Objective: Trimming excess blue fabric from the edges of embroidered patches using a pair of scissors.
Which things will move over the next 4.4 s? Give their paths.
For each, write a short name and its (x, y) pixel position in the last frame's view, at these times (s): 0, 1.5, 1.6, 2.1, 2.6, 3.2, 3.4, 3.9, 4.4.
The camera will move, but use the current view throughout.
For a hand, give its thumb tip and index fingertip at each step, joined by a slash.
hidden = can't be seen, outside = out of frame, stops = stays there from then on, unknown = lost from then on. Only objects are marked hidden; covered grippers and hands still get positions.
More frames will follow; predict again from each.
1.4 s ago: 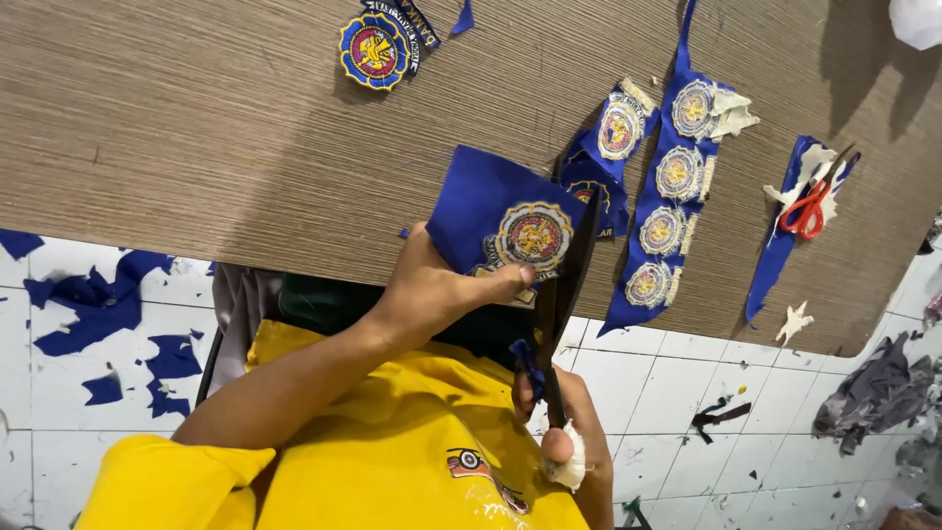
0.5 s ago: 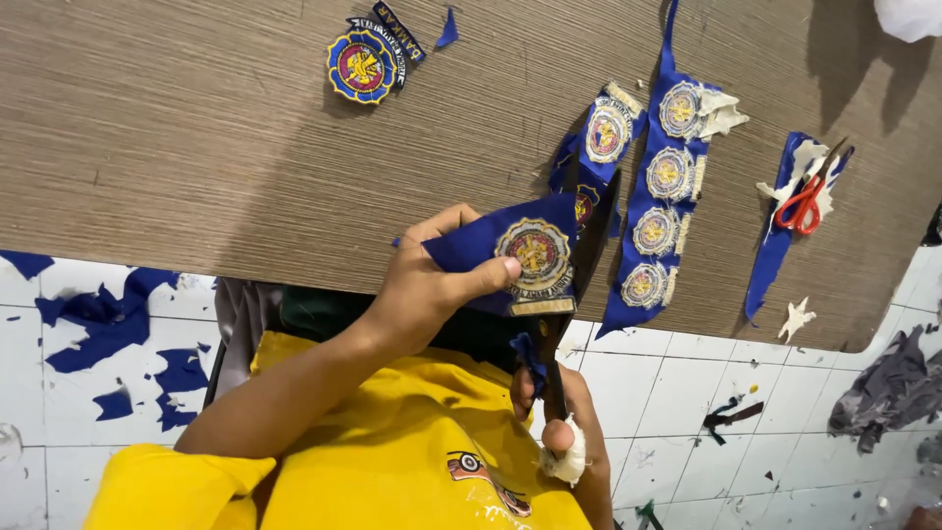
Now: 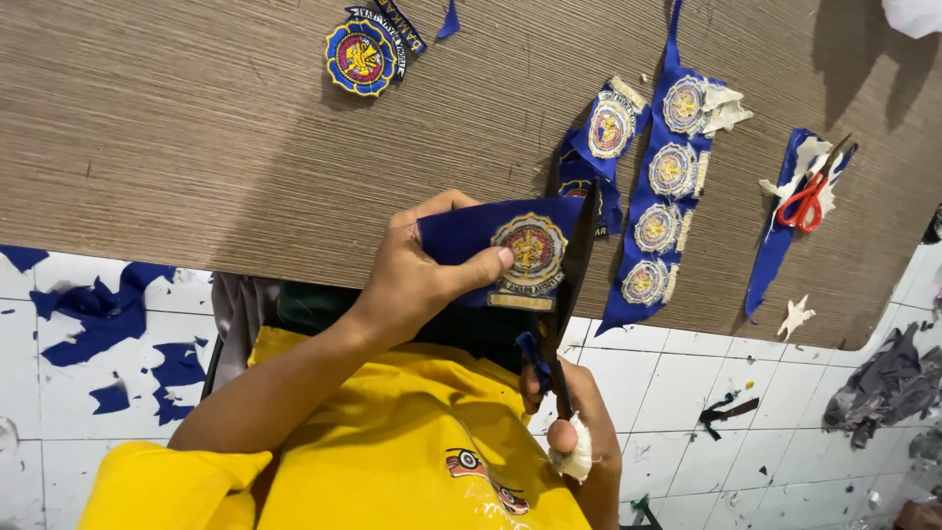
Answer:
left hand: (509, 255)/(486, 237) (513, 259)/(491, 246) (515, 261)/(487, 252) (501, 257)/(490, 242) (503, 251)/(487, 246) (510, 268)/(492, 259) (510, 265)/(491, 256) (509, 262)/(490, 254) (502, 253)/(499, 236)
right hand: (576, 437)/(532, 398) (569, 424)/(529, 391) (570, 434)/(527, 394) (588, 435)/(536, 401) (580, 429)/(532, 398) (564, 424)/(521, 396) (563, 419)/(522, 382) (565, 423)/(526, 396) (569, 424)/(531, 397)

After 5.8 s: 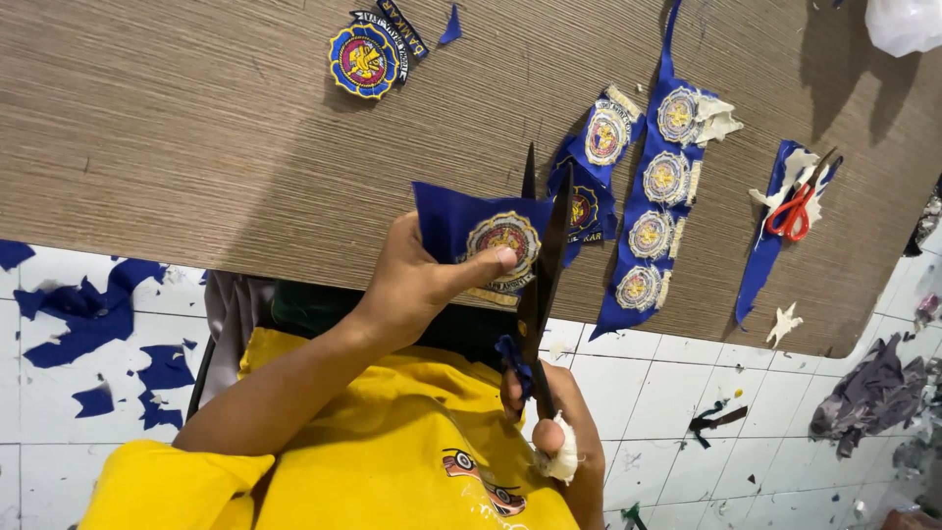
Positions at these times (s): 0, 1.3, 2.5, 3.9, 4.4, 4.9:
large black tailor scissors: (533, 314) (533, 307) (541, 308) (704, 249) (691, 236) (691, 235)
blue fabric piece with one embroidered patch: (484, 237) (484, 236) (500, 264) (510, 309) (503, 298) (480, 289)
left hand: (513, 253)/(502, 240) (519, 255)/(502, 229) (522, 275)/(500, 261) (524, 332)/(527, 294) (531, 317)/(525, 287) (529, 317)/(520, 296)
right hand: (557, 426)/(511, 407) (558, 426)/(515, 395) (562, 420)/(512, 393) (546, 319)/(577, 322) (539, 313)/(569, 319) (541, 300)/(563, 314)

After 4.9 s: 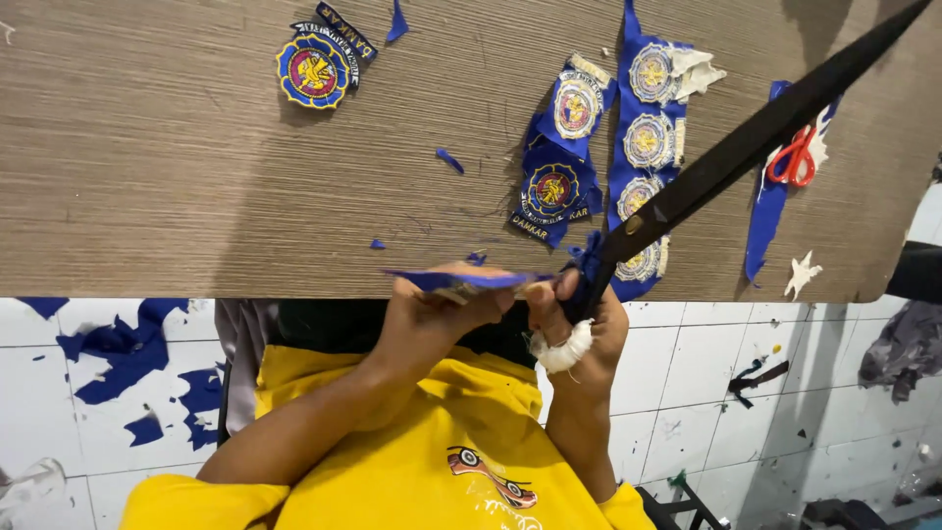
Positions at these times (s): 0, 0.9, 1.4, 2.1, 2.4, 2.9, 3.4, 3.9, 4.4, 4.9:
large black tailor scissors: (677, 199) (518, 330) (523, 320) (527, 319) (526, 318) (527, 315) (531, 313) (532, 310) stops
blue fabric piece with one embroidered patch: (468, 283) (438, 202) (441, 210) (449, 209) (448, 208) (445, 218) (457, 238) (457, 235) (465, 242) (456, 233)
left hand: (518, 305)/(506, 285) (480, 254)/(466, 245) (489, 263)/(478, 257) (493, 264)/(477, 272) (491, 261)/(474, 269) (479, 258)/(463, 215) (491, 270)/(476, 230) (494, 265)/(478, 232) (497, 264)/(484, 225) (490, 260)/(475, 228)
right hand: (532, 285)/(557, 297) (546, 453)/(512, 420) (545, 441)/(525, 410) (560, 436)/(532, 409) (552, 435)/(532, 410) (553, 435)/(531, 406) (560, 434)/(518, 398) (553, 429)/(521, 397) (543, 423)/(516, 390) (550, 419)/(523, 390)

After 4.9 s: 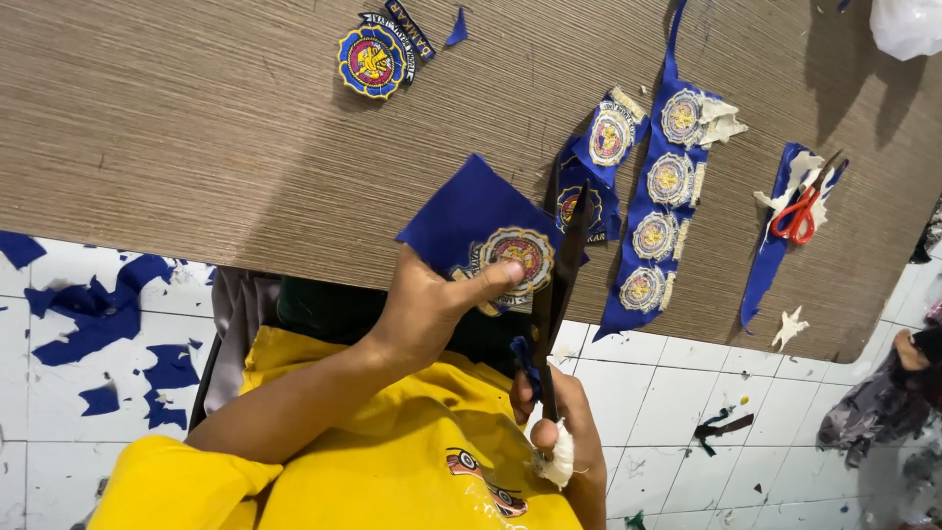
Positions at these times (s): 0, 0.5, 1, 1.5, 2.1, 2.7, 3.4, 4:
blue fabric piece with one embroidered patch: (490, 236) (490, 226) (497, 209) (502, 214) (497, 223) (503, 249) (504, 252) (499, 233)
right hand: (555, 432)/(522, 402) (551, 435)/(531, 408) (563, 449)/(529, 415) (562, 446)/(524, 407) (567, 436)/(521, 399) (555, 433)/(523, 396) (561, 434)/(524, 396) (562, 437)/(528, 404)

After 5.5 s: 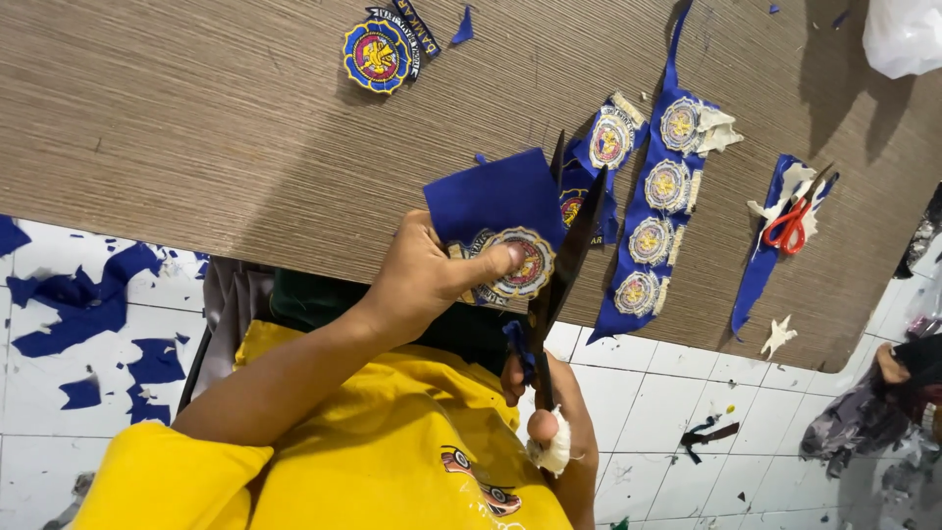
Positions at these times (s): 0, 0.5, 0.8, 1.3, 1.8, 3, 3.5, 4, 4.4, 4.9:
large black tailor scissors: (545, 309) (543, 311) (543, 312) (539, 304) (537, 294) (542, 339) (543, 341) (543, 336) (543, 333) (548, 330)
blue fabric piece with one embroidered patch: (502, 228) (508, 239) (509, 242) (505, 237) (493, 181) (539, 231) (539, 235) (539, 236) (536, 230) (526, 243)
left hand: (521, 251)/(518, 228) (526, 258)/(529, 226) (537, 261)/(535, 235) (522, 253)/(527, 237) (493, 236)/(488, 229) (515, 282)/(508, 258) (515, 284)/(514, 260) (513, 285)/(511, 261) (517, 277)/(510, 256) (519, 283)/(511, 278)
right hand: (555, 427)/(513, 385) (533, 415)/(511, 380) (537, 421)/(508, 379) (531, 410)/(511, 377) (524, 394)/(511, 378) (570, 458)/(526, 426) (570, 460)/(525, 427) (571, 454)/(527, 422) (566, 445)/(528, 420) (567, 447)/(520, 411)

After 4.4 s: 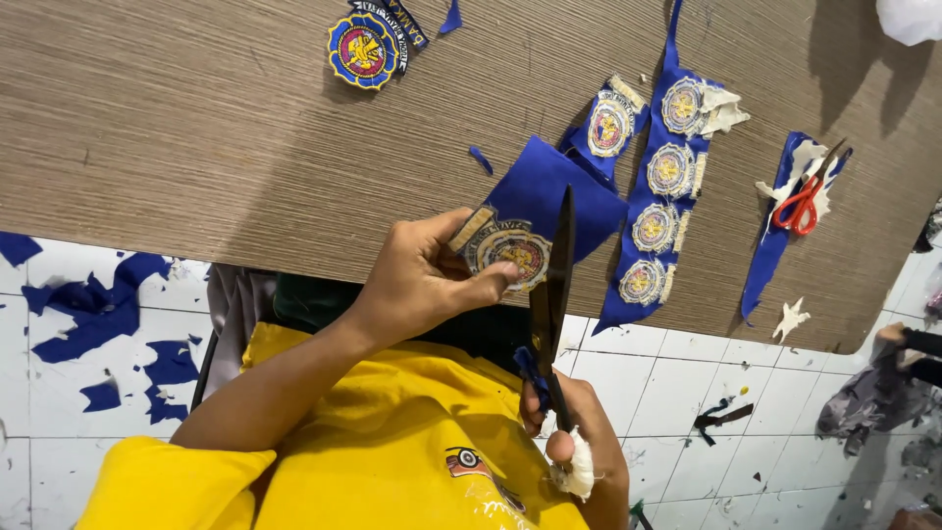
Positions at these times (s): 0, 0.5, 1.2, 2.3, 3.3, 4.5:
blue fabric piece with one embroidered patch: (533, 224) (523, 237) (521, 236) (526, 236) (523, 237) (519, 248)
left hand: (515, 273)/(507, 251) (518, 278)/(509, 273) (518, 277)/(512, 272) (516, 269)/(480, 282) (513, 270)/(478, 288) (514, 279)/(466, 299)
right hand: (570, 441)/(533, 415) (571, 443)/(525, 406) (570, 437)/(530, 406) (570, 451)/(527, 420) (567, 454)/(508, 402) (554, 448)/(520, 407)

